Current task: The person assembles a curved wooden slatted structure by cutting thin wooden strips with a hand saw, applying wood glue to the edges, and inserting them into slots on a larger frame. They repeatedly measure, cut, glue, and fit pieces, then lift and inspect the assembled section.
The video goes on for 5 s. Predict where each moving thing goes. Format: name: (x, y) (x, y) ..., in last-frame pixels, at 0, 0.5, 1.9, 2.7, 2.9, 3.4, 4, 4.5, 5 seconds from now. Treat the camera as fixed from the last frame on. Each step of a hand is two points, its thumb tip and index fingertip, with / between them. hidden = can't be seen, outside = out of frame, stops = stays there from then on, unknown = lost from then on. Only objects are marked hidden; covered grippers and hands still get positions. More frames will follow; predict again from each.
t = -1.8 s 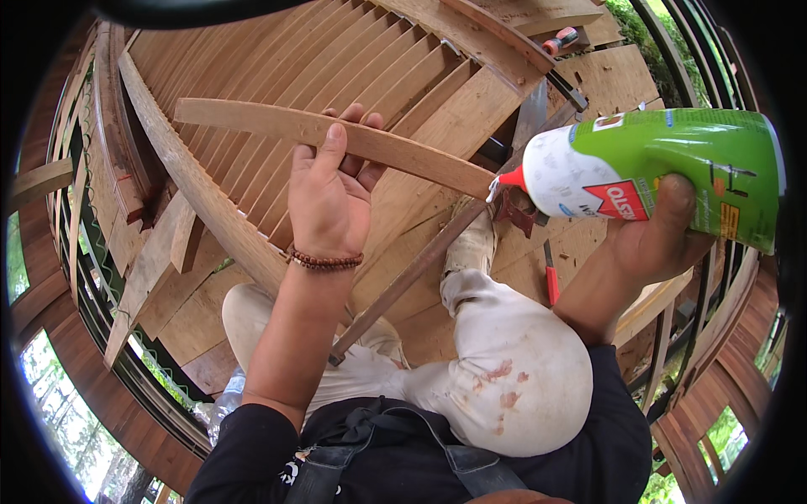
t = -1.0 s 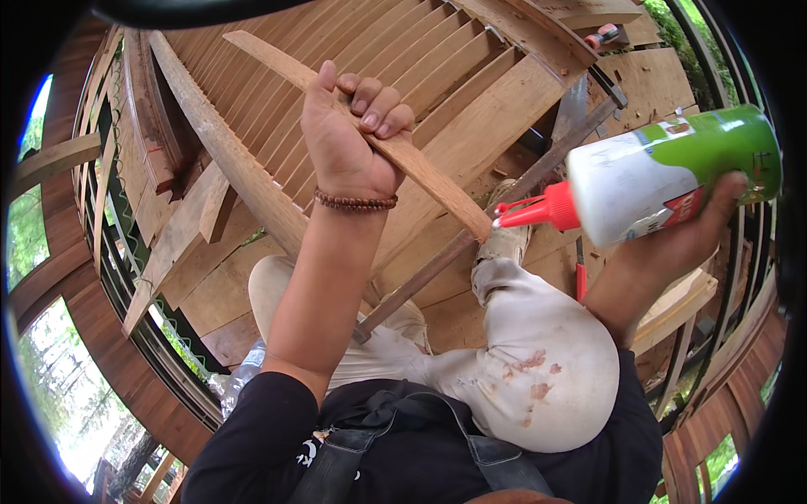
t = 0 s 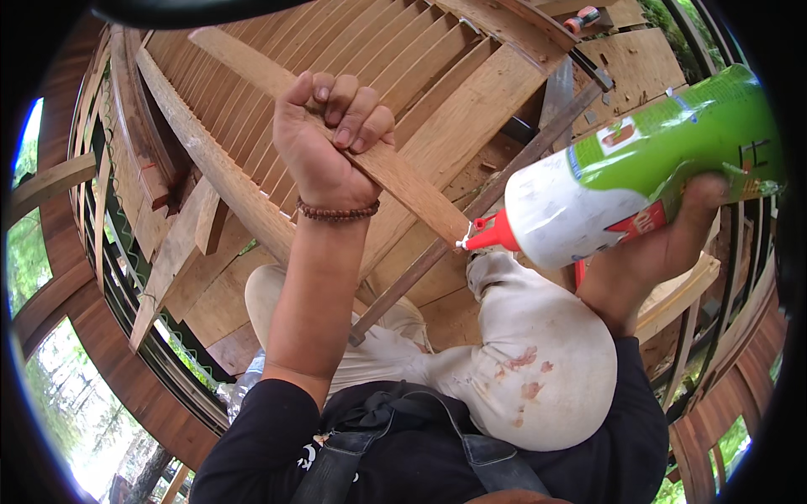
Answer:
thin wooden slat: (338, 131) (341, 127) (369, 92) (368, 103) (365, 116) (394, 109) (395, 115) (404, 119) (400, 121)
green and white glue bottle: (630, 174) (638, 174) (603, 235) (606, 231) (610, 223) stops
left hand: (305, 73)/(316, 102) (308, 71)/(319, 96) (381, 91)/(378, 91) (375, 109)/(367, 100) (370, 118)/(358, 102) (384, 111)/(380, 105) (377, 124)/(374, 112) (380, 129)/(375, 119) (380, 123)/(373, 119)
right hand: (717, 190)/(691, 131) (724, 195)/(689, 121) (601, 220)/(615, 203) (601, 225)/(618, 200) (611, 170)/(626, 148) (463, 1)/outside (473, 12)/outside (488, 13)/(492, 4) (479, 12)/(488, 17)

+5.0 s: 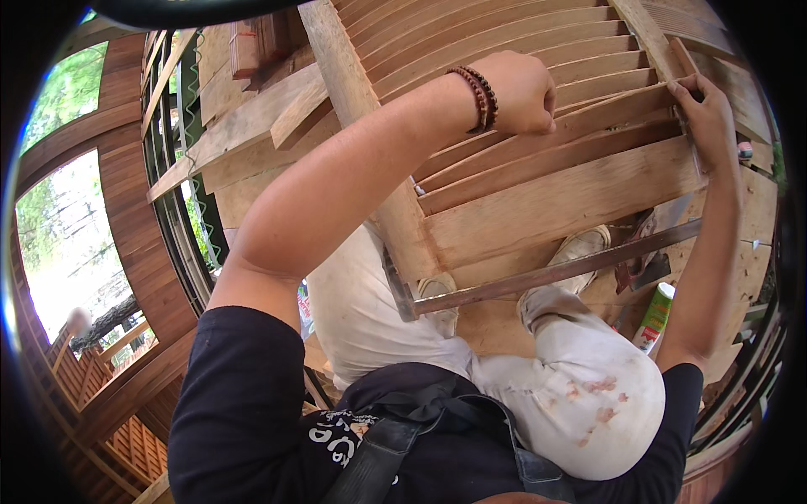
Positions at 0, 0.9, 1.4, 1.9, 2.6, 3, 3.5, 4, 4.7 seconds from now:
thin wooden slat: (557, 130) (584, 114) (589, 96) (589, 106) (574, 110) (571, 111) (577, 111) (577, 114) (564, 122)
black-handled hatchet: (663, 268) (663, 268) (663, 268) (663, 268) (641, 290) (732, 341) (744, 149) (753, 157) (731, 144)
hand saw with wooden handle: (658, 222) (658, 222) (678, 215) (719, 223) (708, 238) stops
left hand: (549, 126)/(538, 115) (622, 104)/(610, 93) (621, 98)/(607, 84) (625, 101)/(614, 94) (623, 104)/(610, 93) (622, 99)/(610, 92) (626, 104)/(614, 95) (627, 105)/(614, 96) (632, 110)/(621, 96)
right hand: (671, 81)/(674, 90) (748, 229)/(747, 214) (595, 257)/(623, 246) (670, 263)/(684, 257) (634, 268)/(638, 266) (681, 337)/(730, 335) (740, 199)/(750, 143) (749, 203)/(757, 144) (749, 202)/(750, 146)

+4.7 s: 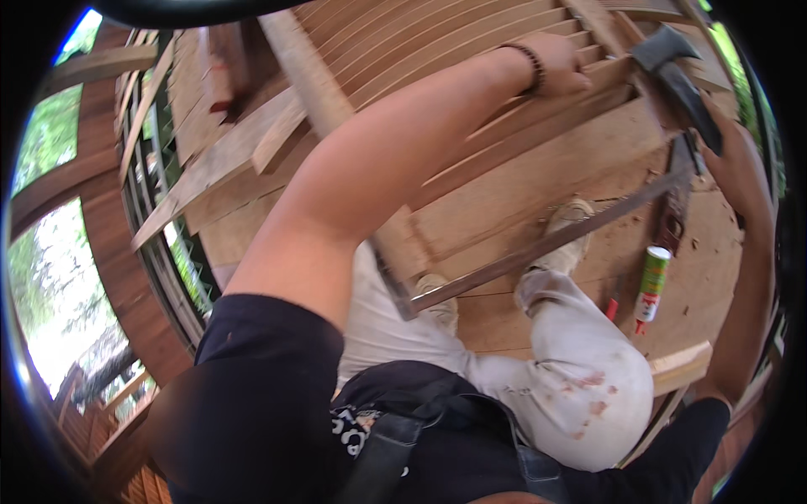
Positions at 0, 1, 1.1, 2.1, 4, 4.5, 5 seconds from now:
thin wooden slat: (530, 111) (532, 110) (534, 109) (530, 104) hidden hidden (570, 224)
black-handled hatchet: (687, 94) (695, 100) (700, 98) (712, 102) hidden hidden hidden
left hand: (590, 87)/(578, 77) (578, 90)/(566, 85) (578, 90)/(566, 85) (573, 90)/(565, 84) (355, 135)/(346, 145) stops
right hand: (718, 146)/(709, 94) (715, 139)/(712, 87) (714, 141)/(710, 89) (721, 163)/(727, 114) unknown

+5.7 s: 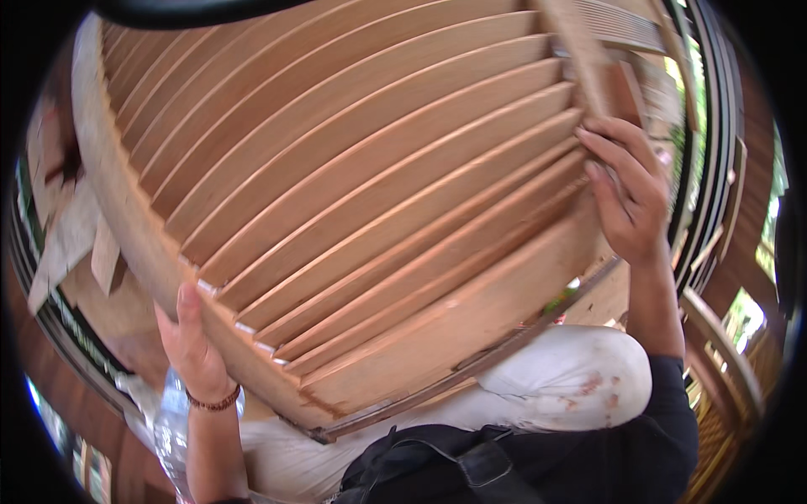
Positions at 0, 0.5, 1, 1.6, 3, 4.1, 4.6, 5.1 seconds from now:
thin wooden slat: (441, 256) (453, 198) (441, 172) (438, 145) (385, 151) (384, 159) (377, 161) (377, 161)
black-handled hatchet: hidden (548, 287) (548, 287) (549, 259) (603, 291) stops
hand saw with wooden handle: (617, 246) (617, 246) (617, 246) (617, 246) (666, 287) (683, 318) (689, 317) (689, 322)
left hand: (177, 288)/(182, 260) (174, 254)/(183, 242) (205, 253)/(126, 236) (537, 243)/(546, 151) (550, 104)/(527, 80) (570, 82)/(524, 83) (564, 80)/(517, 79) (564, 79)/(514, 76)
right hand: (603, 158)/(598, 130) (624, 141)/(612, 125) (624, 264)/(624, 255) (535, 283)/(546, 275) (617, 298)/(615, 299) (619, 348)/(624, 349) (626, 343)/(632, 345) (630, 346)/(634, 347)

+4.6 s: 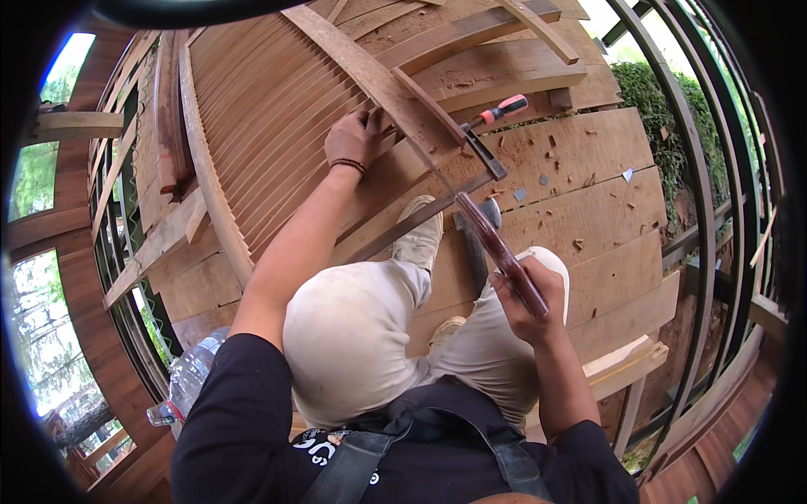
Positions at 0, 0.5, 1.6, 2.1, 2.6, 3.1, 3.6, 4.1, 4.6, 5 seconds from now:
hand saw with wooden handle: (448, 186) (456, 194) (452, 189) (466, 195) (444, 161) (459, 192) (446, 172) (460, 190) (443, 176) (628, 192)
left hand: (378, 110)/(369, 124) (378, 110)/(368, 123) (380, 115)/(370, 127) (384, 109)/(375, 124) (382, 109)/(375, 124) (378, 111)/(370, 126) (376, 109)/(368, 123) (374, 114)/(367, 127) (375, 113)/(369, 126) (370, 128)/(370, 123)
right hand: (496, 284)/(513, 289) (503, 287)/(514, 291) (507, 291)/(521, 297) (509, 283)/(518, 284) (498, 263)/(508, 267) (516, 291)/(525, 295) (505, 273)/(517, 280) (507, 284)/(519, 289) (504, 273)/(515, 280) (607, 276)/(605, 282)

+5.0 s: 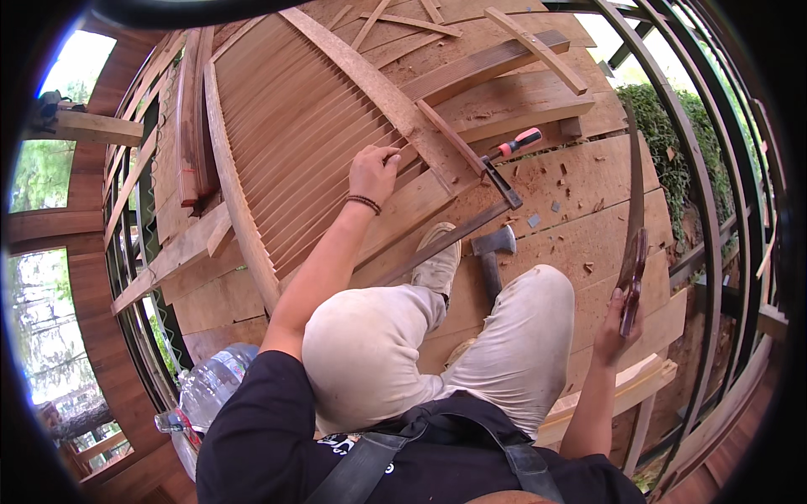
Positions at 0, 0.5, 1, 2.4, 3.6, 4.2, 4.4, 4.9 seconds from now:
hand saw with wooden handle: (634, 214) (590, 237) (595, 231) (580, 224) stops
left hand: (396, 156)/(395, 151) (403, 163)/(402, 156) (405, 161)/(403, 155) (412, 162)/(411, 161) (414, 165)/(415, 166) (410, 165)/(409, 164) stops
right hand: (616, 294)/(614, 300) (565, 304)/(569, 298) (577, 303)/(578, 295) (554, 287)/(558, 285) (559, 297)/(561, 297) unknown

